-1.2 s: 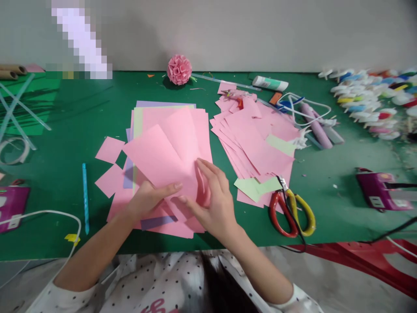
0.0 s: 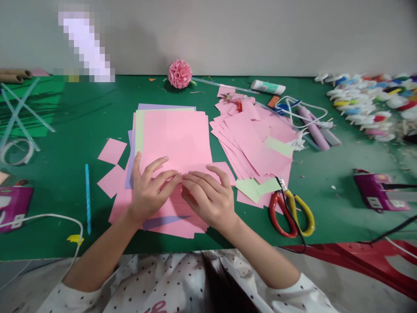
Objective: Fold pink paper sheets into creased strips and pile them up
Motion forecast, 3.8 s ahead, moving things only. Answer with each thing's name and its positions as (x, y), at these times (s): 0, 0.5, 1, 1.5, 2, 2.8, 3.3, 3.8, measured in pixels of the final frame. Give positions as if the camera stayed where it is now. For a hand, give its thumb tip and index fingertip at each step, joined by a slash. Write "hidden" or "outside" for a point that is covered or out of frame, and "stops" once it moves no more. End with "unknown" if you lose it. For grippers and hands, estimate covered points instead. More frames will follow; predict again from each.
creased pink paper strip: (185, 174) (181, 167) (188, 173) (195, 168) (198, 172) (193, 174) (185, 169) (193, 183)
left hand: (175, 180)/(182, 181) (169, 176)/(175, 175) (177, 183)/(185, 181) (165, 176)/(169, 179) (179, 180)/(182, 182) (193, 199)/(189, 175) (186, 187)/(179, 171) (172, 182)/(181, 172)
right hand: (186, 185)/(180, 186) (250, 166)/(244, 167) (201, 182)/(192, 185) (233, 179)/(226, 183) (225, 179)/(218, 178) (219, 178)/(216, 168) (187, 203)/(193, 168) (212, 164)/(211, 156)

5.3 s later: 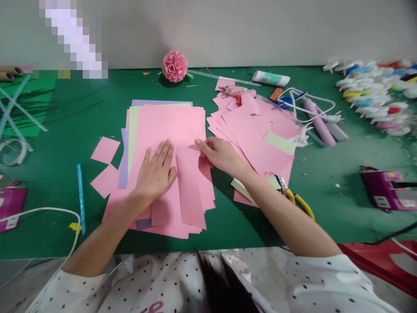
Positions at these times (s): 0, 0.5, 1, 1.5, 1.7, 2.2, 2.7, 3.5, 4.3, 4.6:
creased pink paper strip: (181, 184) (181, 179) (184, 179) (186, 168) (186, 165) (188, 166) (186, 156) (188, 156) (193, 161) (192, 160)
left hand: (173, 166)/(174, 145) (172, 164)/(171, 148) (173, 167)/(172, 147) (175, 165)/(174, 147) (174, 167)/(173, 149) (175, 167)/(172, 148) (177, 175)/(174, 155) (179, 178)/(175, 156) (183, 179)/(182, 172) (179, 176)/(183, 171)
right hand: (195, 142)/(200, 154) (192, 143)/(201, 158) (198, 150)/(200, 159) (198, 154)/(208, 168) (198, 149)/(203, 160) (199, 152)/(211, 169) (200, 157)/(203, 167) (206, 171)/(211, 180) (205, 182)/(204, 171) (202, 181)/(201, 168)

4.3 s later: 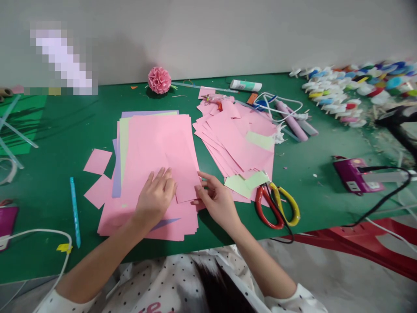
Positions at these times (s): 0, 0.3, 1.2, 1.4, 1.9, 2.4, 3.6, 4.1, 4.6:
creased pink paper strip: (181, 165) (180, 164) (179, 166) (223, 140) (224, 139) (221, 143) stops
large pink paper sheet: (154, 155) (154, 155) (154, 155) (154, 155) (154, 155) (154, 155) (170, 159) (180, 155) (161, 162)
left hand: (175, 184)/(174, 177) (171, 180)/(174, 176) (178, 188)/(182, 172) (179, 184)/(181, 171) (186, 198)/(181, 171) (184, 195)/(179, 171) (170, 182)/(174, 159) unknown
right hand: (195, 184)/(195, 174) (192, 183)/(191, 172) (200, 183)/(197, 164) (236, 166)/(241, 147) (210, 165)/(215, 148) (178, 203)/(175, 171) unknown

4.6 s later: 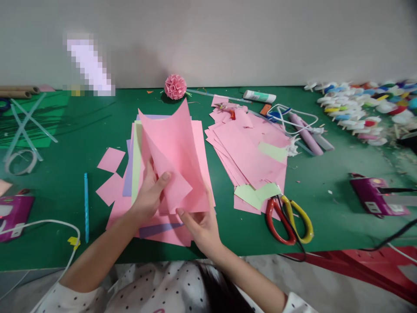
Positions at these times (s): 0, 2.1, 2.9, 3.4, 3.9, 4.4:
large pink paper sheet: (175, 163) (158, 161) (174, 163) stops
right hand: (179, 206)/(191, 178) (177, 209)/(161, 189) (199, 190)/(208, 170) (194, 209)/(208, 179) (193, 210)/(211, 180) (196, 208)/(215, 179)

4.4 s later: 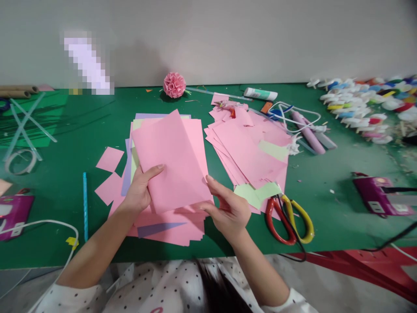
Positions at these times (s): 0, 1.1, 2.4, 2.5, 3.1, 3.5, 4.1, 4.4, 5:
large pink paper sheet: (172, 163) (171, 163) (169, 162) (169, 162) (178, 168) (181, 165) (185, 162) (182, 164) (179, 165)
left hand: (166, 164)/(157, 151) (166, 164)/(158, 151) (166, 164)/(154, 148) (166, 164)/(151, 146) (177, 173)/(168, 154) (172, 171)/(165, 155) (166, 165)/(158, 159) (164, 169)/(156, 161) (159, 160)/(151, 156)
right hand: (194, 208)/(213, 179) (200, 202)/(211, 183) (208, 202)/(209, 180) (214, 187)/(205, 176) (203, 167)/(204, 180) (205, 163)/(208, 176) (206, 159)/(208, 170) (202, 159)/(202, 169) (198, 159)/(197, 168)

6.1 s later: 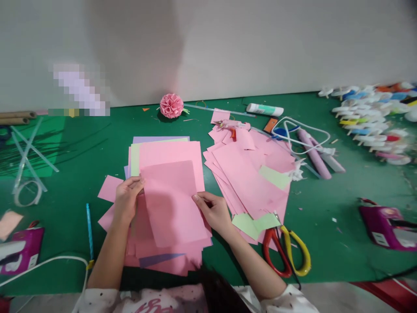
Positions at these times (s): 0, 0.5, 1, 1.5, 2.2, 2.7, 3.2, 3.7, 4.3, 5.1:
large pink paper sheet: (173, 202) (172, 207) (172, 220) (167, 220) (168, 219) (168, 220) (168, 219) (169, 219) (168, 225) (156, 226)
left hand: (147, 179)/(144, 181) (148, 180)/(144, 182) (152, 185)/(146, 185) (145, 180)/(142, 181) (146, 181)/(143, 181) (146, 180)/(144, 179) (146, 180)/(145, 179) (147, 181)/(144, 179) (148, 184)/(144, 184) (151, 192)/(147, 191)
right hand: (193, 196)/(192, 203) (191, 201)/(195, 209) (191, 185)/(192, 190) (184, 185)/(189, 194) (185, 185)/(189, 193) (185, 186)/(189, 193) (184, 187)/(187, 192) (185, 187)/(188, 193) (187, 190)/(190, 195) (198, 188)/(196, 182)

